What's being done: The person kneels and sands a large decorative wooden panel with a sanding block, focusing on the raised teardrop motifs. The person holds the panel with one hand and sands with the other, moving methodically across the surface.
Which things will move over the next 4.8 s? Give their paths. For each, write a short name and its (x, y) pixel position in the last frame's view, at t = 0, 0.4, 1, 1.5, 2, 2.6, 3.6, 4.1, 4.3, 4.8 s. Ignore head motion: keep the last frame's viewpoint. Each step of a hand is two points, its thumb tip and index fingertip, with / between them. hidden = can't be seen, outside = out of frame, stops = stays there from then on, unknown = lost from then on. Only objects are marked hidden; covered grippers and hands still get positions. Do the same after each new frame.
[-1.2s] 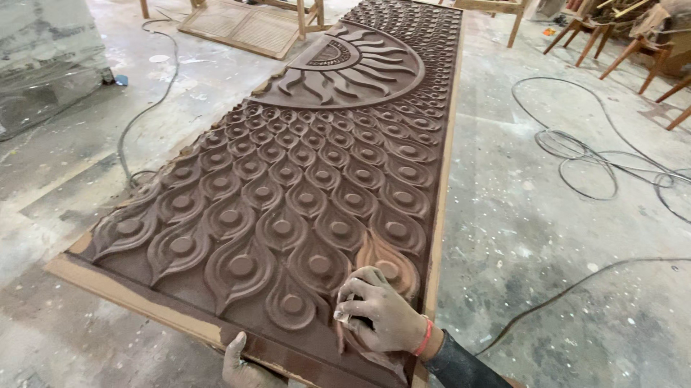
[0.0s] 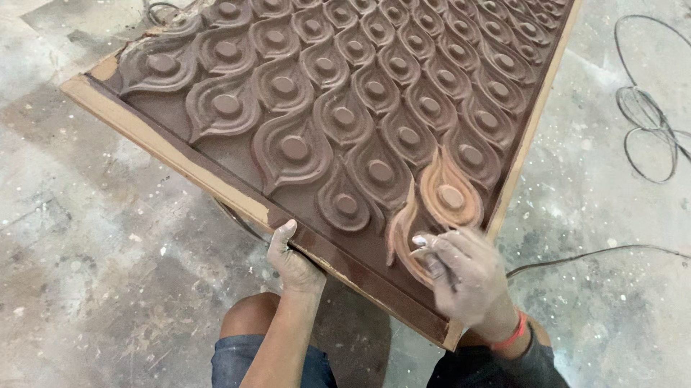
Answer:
small folded sanding block: (422, 251) (419, 269) (428, 267) (413, 249) (436, 288) (421, 278) (419, 270) (421, 278) (422, 274) (431, 284)
right hand: (423, 256)/(416, 245) (404, 262)/(413, 259) (407, 256)/(416, 255) (405, 252)/(413, 254) (413, 273)/(421, 275) (411, 271)/(421, 274) (412, 274)/(421, 273) (406, 264)/(421, 276) (408, 265)/(424, 279) (424, 285)/(437, 287)

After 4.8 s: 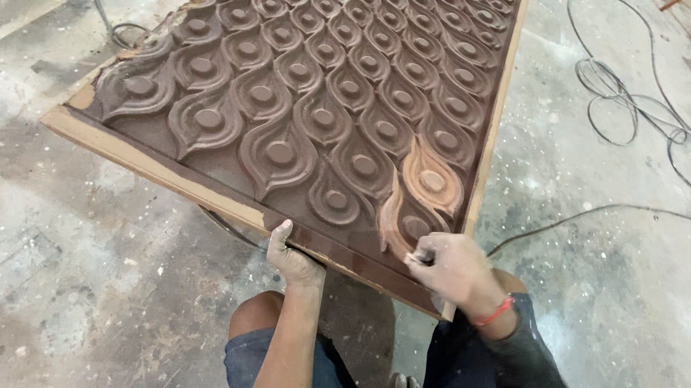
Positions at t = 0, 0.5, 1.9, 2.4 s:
small folded sanding block: (419, 259) (436, 265) (407, 247) (407, 245)
right hand: (412, 261)/(424, 261) (414, 266)/(424, 265) (396, 245)/(408, 249) (394, 242)/(406, 244)

